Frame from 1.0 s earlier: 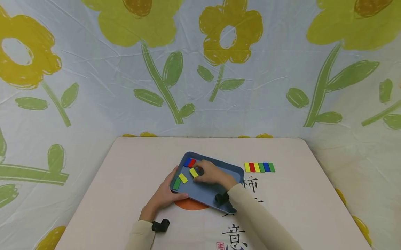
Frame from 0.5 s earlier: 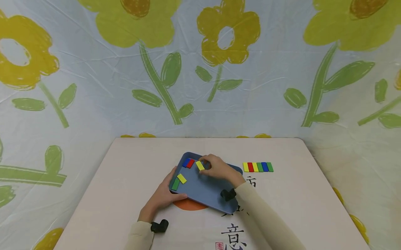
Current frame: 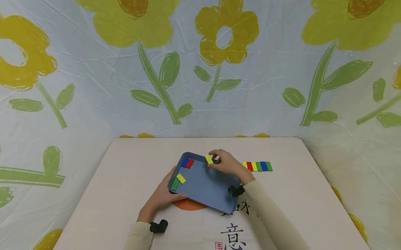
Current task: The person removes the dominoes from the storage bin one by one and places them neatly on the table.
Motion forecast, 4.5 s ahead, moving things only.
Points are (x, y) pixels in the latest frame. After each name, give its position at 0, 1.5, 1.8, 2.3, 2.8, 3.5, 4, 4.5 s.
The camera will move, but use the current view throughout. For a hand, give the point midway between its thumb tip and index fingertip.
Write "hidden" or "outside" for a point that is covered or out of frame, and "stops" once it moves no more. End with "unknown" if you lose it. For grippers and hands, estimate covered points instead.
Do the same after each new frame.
yellow domino: (209, 160) (250, 158) (262, 161) (276, 167) (273, 165) stops
right hand: (209, 162) (250, 159) (262, 162) (277, 169) (275, 168) (275, 168) (275, 168) (276, 162)

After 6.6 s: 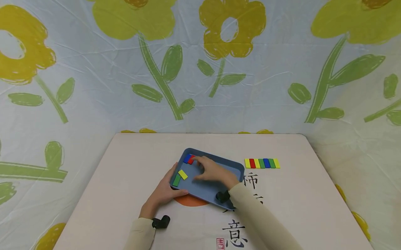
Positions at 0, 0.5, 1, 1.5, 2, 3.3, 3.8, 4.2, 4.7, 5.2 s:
yellow domino: (183, 174) (183, 174) (183, 175) (183, 175) (183, 173) (199, 166) (206, 164) (215, 163) (227, 163) (243, 164)
right hand: (192, 170) (186, 174) (183, 176) (182, 177) (182, 176) (198, 169) (205, 168) (214, 166) (226, 166) (243, 167)

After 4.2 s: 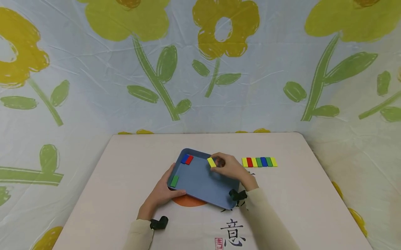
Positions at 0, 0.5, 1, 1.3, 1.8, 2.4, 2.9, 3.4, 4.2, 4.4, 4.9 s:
yellow domino: (212, 162) (224, 163) (240, 163) (252, 168) (272, 172) (280, 163) stops
right hand: (211, 166) (224, 165) (240, 166) (252, 170) (273, 174) (282, 166) (281, 163) (281, 165) (282, 165) (281, 165) (266, 165)

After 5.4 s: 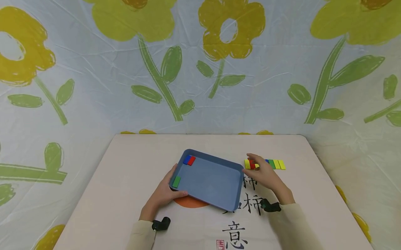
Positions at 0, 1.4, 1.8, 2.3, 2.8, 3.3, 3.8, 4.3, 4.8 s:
right hand: (246, 163) (196, 165) (194, 165) (193, 164) (190, 166) (190, 166) (191, 166) (192, 167) (196, 166)

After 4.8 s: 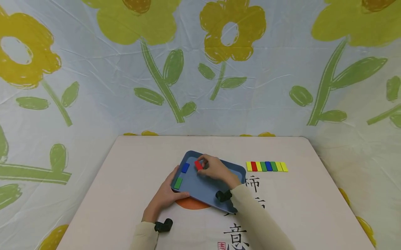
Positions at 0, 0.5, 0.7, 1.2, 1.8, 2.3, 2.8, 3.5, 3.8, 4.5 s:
red domino: (199, 165) (208, 162) (213, 160) (225, 156) (244, 158) (261, 162) (278, 164) (289, 166) stops
right hand: (198, 167) (208, 164) (213, 162) (225, 158) (245, 161) (263, 164) (279, 167) (291, 169) stops

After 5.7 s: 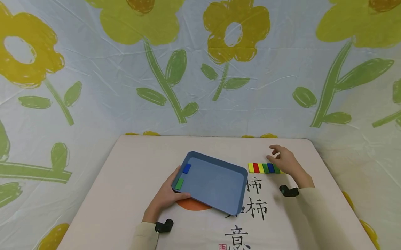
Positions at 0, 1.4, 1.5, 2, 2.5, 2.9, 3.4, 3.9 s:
right hand: (269, 153) (203, 165) (201, 166) (193, 170) (190, 171) stops

